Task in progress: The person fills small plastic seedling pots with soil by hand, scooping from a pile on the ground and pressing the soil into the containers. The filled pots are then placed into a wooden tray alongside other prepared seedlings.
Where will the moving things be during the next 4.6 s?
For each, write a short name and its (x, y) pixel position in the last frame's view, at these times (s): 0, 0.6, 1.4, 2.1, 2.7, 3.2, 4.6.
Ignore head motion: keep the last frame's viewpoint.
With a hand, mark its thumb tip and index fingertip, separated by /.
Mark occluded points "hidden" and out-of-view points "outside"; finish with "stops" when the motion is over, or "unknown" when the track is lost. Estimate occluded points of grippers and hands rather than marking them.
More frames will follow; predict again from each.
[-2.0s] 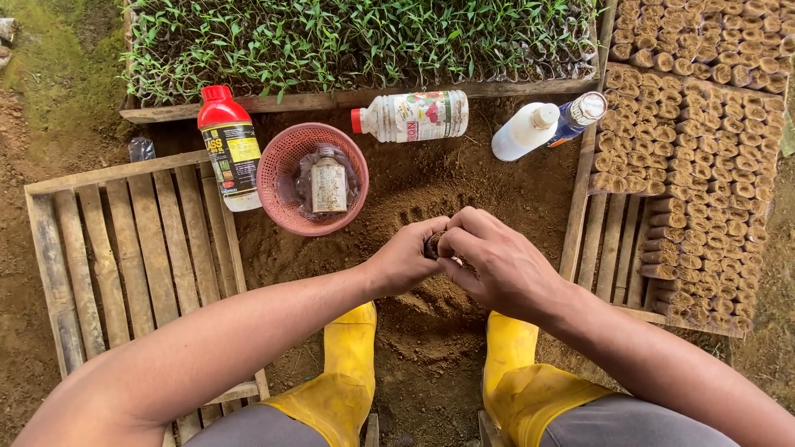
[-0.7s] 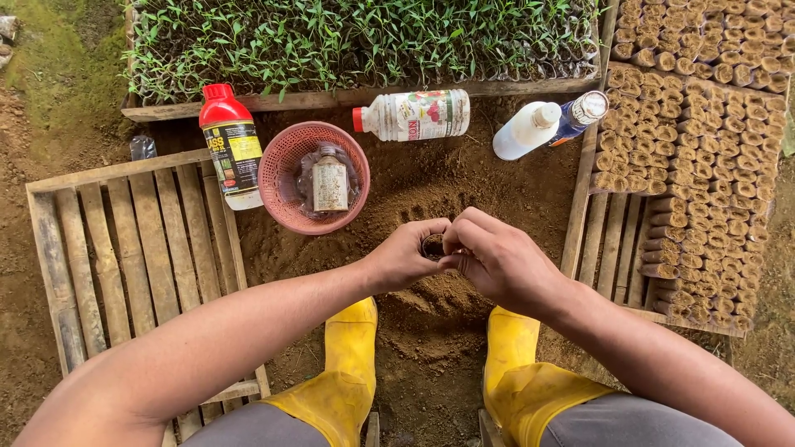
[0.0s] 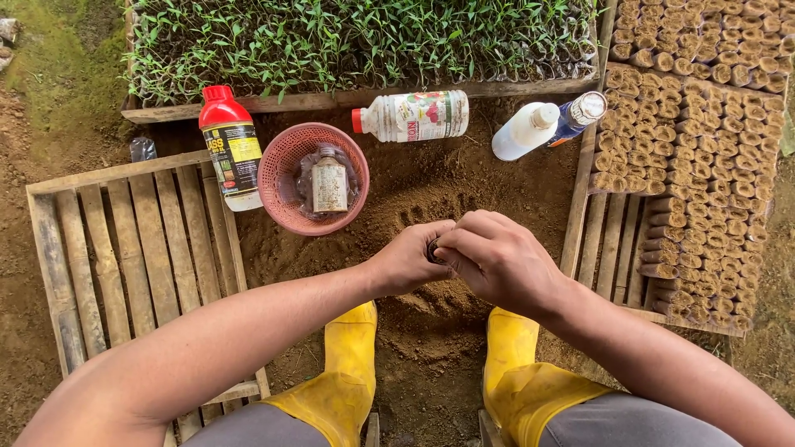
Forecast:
small plastic seedling pot: (434, 251) (445, 251) (418, 241) (429, 246) (438, 251) (438, 251) (443, 235)
left hand: (460, 270)/(458, 256) (463, 272)/(472, 255) (439, 257)/(442, 237) (449, 265)/(451, 246) (461, 272)/(464, 257) (461, 269)/(465, 253) (465, 246)/(457, 225)
right hand: (440, 247)/(446, 250) (433, 259)/(443, 220) (454, 270)/(445, 269) (466, 245)/(474, 258) (458, 254)/(450, 257) (453, 244)/(441, 228) (450, 235)/(451, 211)

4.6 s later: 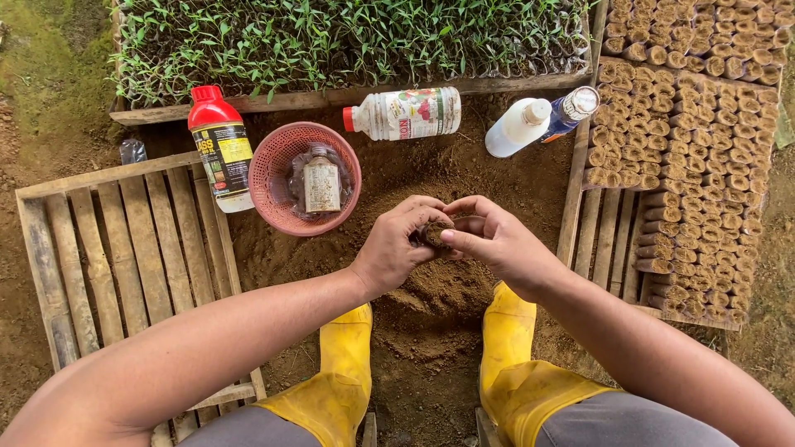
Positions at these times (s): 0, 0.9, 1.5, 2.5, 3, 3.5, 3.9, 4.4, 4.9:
small plastic seedling pot: (434, 235) (436, 241) (445, 237) (495, 232) (536, 223) (596, 224) (628, 242) (654, 280) (646, 278)
left hand: (455, 245)/(447, 224) (463, 257)/(465, 230) (473, 250)/(475, 225) (516, 247)/(521, 222) (544, 233)/(550, 215) (592, 236)/(607, 218) (624, 256)/(637, 239) (637, 289)/(638, 258) (638, 285)/(633, 269)
right hand: (440, 234)/(441, 210) (446, 243)/(452, 219) (454, 237)/(463, 214) (503, 233)/(511, 205) (555, 204)/(552, 204) (630, 228)/(626, 221) (660, 249)/(656, 245) (675, 292)/(668, 289) (662, 287)/(658, 285)

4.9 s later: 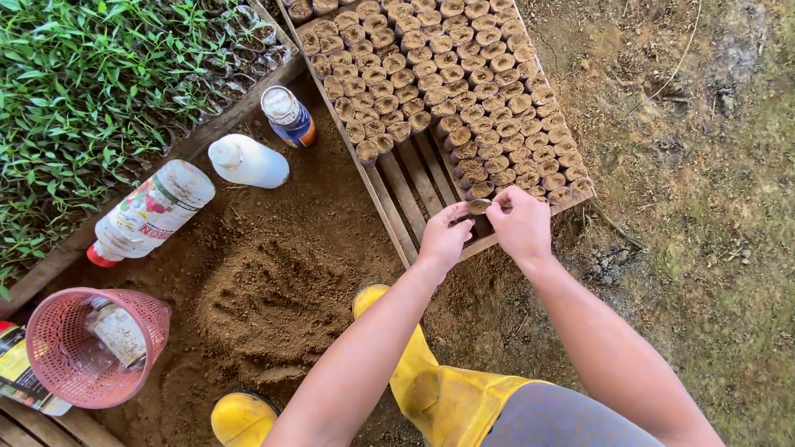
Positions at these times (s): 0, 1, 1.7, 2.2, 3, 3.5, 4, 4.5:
left hand: (472, 221)/(467, 203) (473, 224)/(474, 203) (370, 290)/(378, 294) (117, 385)/(125, 374) (150, 322)/(150, 318) (136, 315)/(138, 310) (124, 319)/(132, 314) (135, 366)/(151, 369)
right hand: (493, 208)/(492, 207) (483, 219)/(490, 228) (333, 287)/(313, 261) (193, 353)/(173, 359) (145, 379)/(155, 371) (157, 374)/(164, 364) (168, 371)/(177, 362) (169, 383)/(148, 330)

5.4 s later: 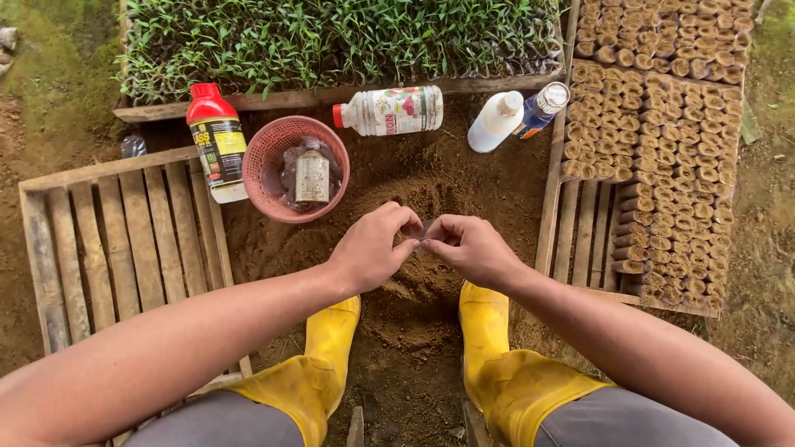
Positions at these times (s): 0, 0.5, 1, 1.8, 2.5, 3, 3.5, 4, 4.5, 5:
small plastic seedling pot: (421, 233) (403, 231) (399, 222) (388, 224) (390, 230) (384, 231) (382, 233) (387, 232) (395, 234) (408, 233)
left hand: (415, 243)/(418, 236) (395, 227)/(404, 224) (398, 213)/(397, 214) (382, 222)/(383, 226) (379, 242)/(384, 243) (371, 258)/(380, 247) (371, 264)/(383, 245) (374, 264)/(386, 240) (380, 266)/(394, 242) (387, 264)/(402, 247)
right hand: (427, 247)/(424, 248) (416, 237)/(410, 234) (404, 232)/(402, 227) (429, 270)/(426, 260) (403, 240)/(402, 237) (423, 222)/(423, 219) (441, 187)/(432, 184) (402, 246)/(389, 216) (422, 242)/(415, 238) (417, 224)/(404, 218)

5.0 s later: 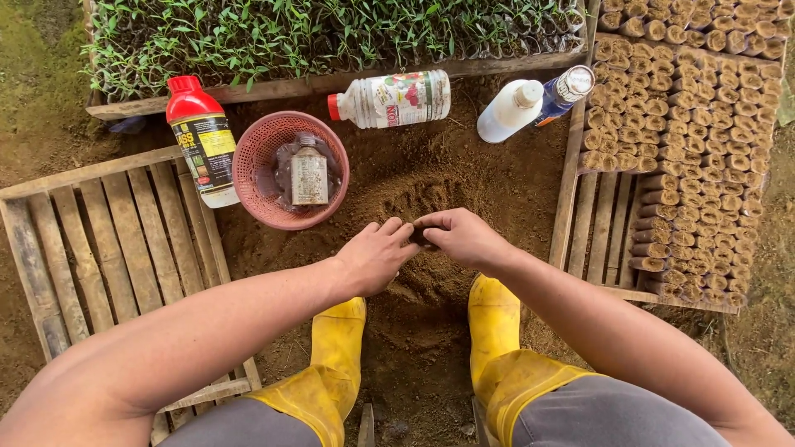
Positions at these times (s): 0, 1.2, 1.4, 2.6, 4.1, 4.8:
left hand: (392, 270)/(408, 251) (397, 266)/(415, 243) (396, 267)/(411, 246) (411, 258)/(425, 253) (402, 178)/(445, 219) (448, 262)/(456, 216)
right hand: (425, 233)/(410, 224) (457, 254)/(452, 241) (443, 240)/(439, 235) (428, 239)/(418, 221) (433, 223)/(433, 219) (436, 225)/(438, 220)

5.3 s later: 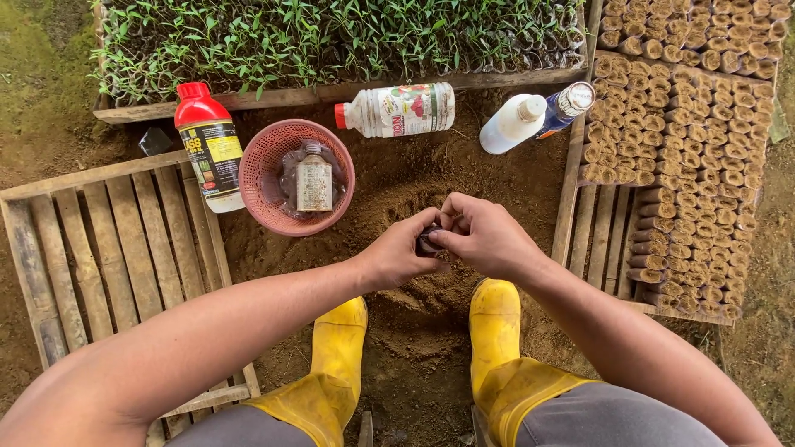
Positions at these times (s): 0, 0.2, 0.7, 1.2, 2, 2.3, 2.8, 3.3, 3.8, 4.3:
small plastic seedling pot: (429, 241) (428, 241) (417, 233) (413, 232) (414, 231) (417, 236) (417, 242) (419, 244) stops
left hand: (452, 265)/(451, 235) (454, 265)/(449, 237) (437, 250)/(440, 228) (433, 247)/(438, 226) (428, 254)/(433, 229) (430, 257)/(434, 235) (434, 258)/(433, 242) (439, 257)/(440, 236) (442, 263)/(448, 239) (444, 264)/(447, 243)
right hand: (435, 238)/(444, 234) (433, 237)/(440, 233) (451, 200)/(445, 197) (438, 264)/(434, 237) (451, 241)/(444, 238) (435, 240)/(432, 236) (430, 246)/(423, 241) (432, 234)/(420, 239) (424, 243)/(438, 230) (428, 240)/(434, 237)

